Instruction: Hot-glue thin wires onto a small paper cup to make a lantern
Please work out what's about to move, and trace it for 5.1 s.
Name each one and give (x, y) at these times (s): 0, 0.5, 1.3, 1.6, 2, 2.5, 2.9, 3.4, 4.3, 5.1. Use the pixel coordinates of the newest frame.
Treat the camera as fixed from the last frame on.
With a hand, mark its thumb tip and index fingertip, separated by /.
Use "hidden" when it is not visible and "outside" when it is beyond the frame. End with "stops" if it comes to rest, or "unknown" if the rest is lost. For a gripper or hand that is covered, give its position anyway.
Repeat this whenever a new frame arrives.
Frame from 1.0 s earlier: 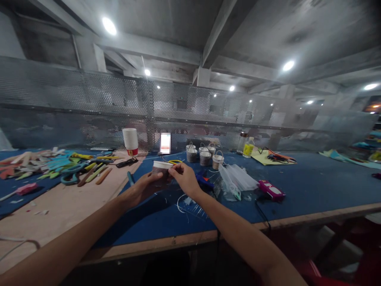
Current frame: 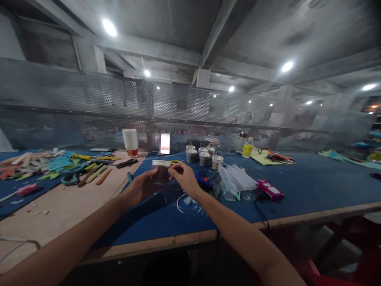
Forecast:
blue hot glue gun: (204, 183) (204, 183) (199, 178) (203, 168) (184, 171) (182, 174) (180, 176) (180, 175) (183, 174) (185, 173)
left hand: (160, 171)/(167, 171) (162, 170)/(169, 168) (156, 169)/(159, 170) (155, 170)/(160, 167) (158, 171)/(165, 169) (162, 173)/(166, 170) (162, 173)/(166, 170) (161, 172)/(166, 169) stops
right hand: (168, 168)/(172, 170) (160, 179)/(161, 181) (202, 183)/(204, 178) (201, 170)/(204, 168) (178, 177)/(178, 173) (178, 182)/(180, 179) (177, 182)/(184, 182) (178, 182)/(186, 183) (180, 180)/(188, 182) (182, 179)/(190, 182)

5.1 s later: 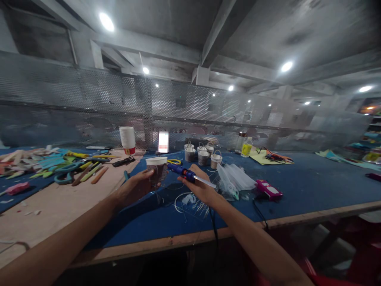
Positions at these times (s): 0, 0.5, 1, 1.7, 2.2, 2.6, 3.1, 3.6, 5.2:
small brown paper cup with white rim: (157, 169) (157, 169) (156, 169) (155, 169) (153, 167) (156, 169) (157, 171) (158, 172) (164, 172)
blue hot glue gun: (183, 172) (184, 171) (184, 171) (195, 177) (205, 183) stops
left hand: (156, 170)/(164, 166) (154, 170)/(164, 166) (153, 171)/(163, 167) (157, 172)/(162, 168) (157, 172)/(163, 164) (157, 173)/(163, 166) (158, 175)/(166, 168) (160, 176)/(169, 167) (162, 176)/(169, 172)
right hand: (180, 179)/(188, 181) (180, 178)/(188, 181) (181, 177)/(188, 180) (200, 181)/(202, 176) (156, 180)/(160, 173) (172, 165)/(173, 169) (173, 163)/(174, 167) stops

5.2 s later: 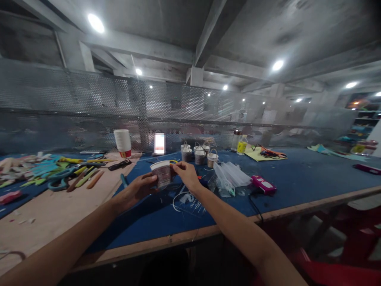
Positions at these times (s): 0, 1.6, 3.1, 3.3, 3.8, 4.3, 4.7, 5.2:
small brown paper cup with white rim: (161, 173) (156, 174) hidden (153, 169) stops
blue hot glue gun: (202, 180) (202, 180) (179, 167) (178, 169) (177, 171) stops
right hand: (172, 166)/(172, 169) (168, 169)/(168, 170) (179, 173)/(178, 172) (175, 176)/(174, 176) (173, 178)/(172, 170) (174, 180)/(178, 180) (174, 181)/(181, 181) (175, 180)/(182, 180)

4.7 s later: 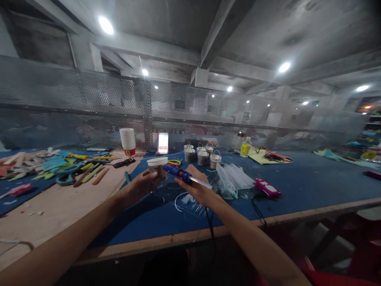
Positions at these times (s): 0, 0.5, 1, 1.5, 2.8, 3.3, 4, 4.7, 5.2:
blue hot glue gun: (179, 172) (179, 172) (180, 173) (182, 172) (183, 170) (183, 170) (193, 169) (199, 176) (204, 181)
right hand: (176, 180)/(183, 180) (177, 179)/(184, 180) (177, 179)/(184, 181) (179, 178)/(186, 179) (181, 176)/(188, 178) (181, 175)/(187, 177) (196, 175)/(199, 171) (174, 177)/(175, 170) (168, 169)/(170, 171)

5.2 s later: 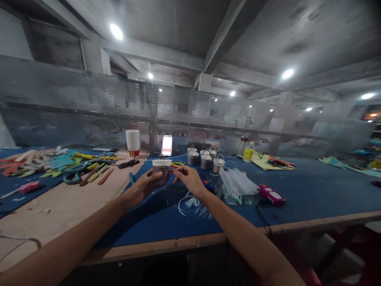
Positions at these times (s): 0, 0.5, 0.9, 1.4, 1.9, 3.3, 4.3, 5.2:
left hand: (164, 173)/(167, 169) (165, 173)/(172, 169) (165, 174)/(173, 170) (164, 176)/(173, 172) (165, 175)/(174, 173) (169, 176)/(175, 173) (165, 172)/(173, 171) (168, 177)/(175, 173)

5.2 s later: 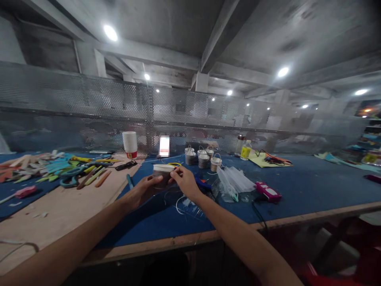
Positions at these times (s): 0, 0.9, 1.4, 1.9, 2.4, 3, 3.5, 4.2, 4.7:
small brown paper cup with white rim: (163, 175) (156, 169) (159, 171) (156, 169) (159, 171) stops
blue hot glue gun: (204, 185) (204, 185) (197, 180) (196, 161) (183, 173) (181, 175) stops
left hand: (165, 177)/(172, 173) (157, 170)/(163, 169) (161, 176)/(164, 172) (160, 172)/(163, 170) (162, 174)/(166, 173) (164, 175)/(166, 175) stops
right hand: (171, 172)/(174, 176) (176, 175)/(176, 173) (198, 184)/(202, 180) (191, 168)/(192, 171) (179, 183)/(183, 180) (178, 183)/(186, 186) stops

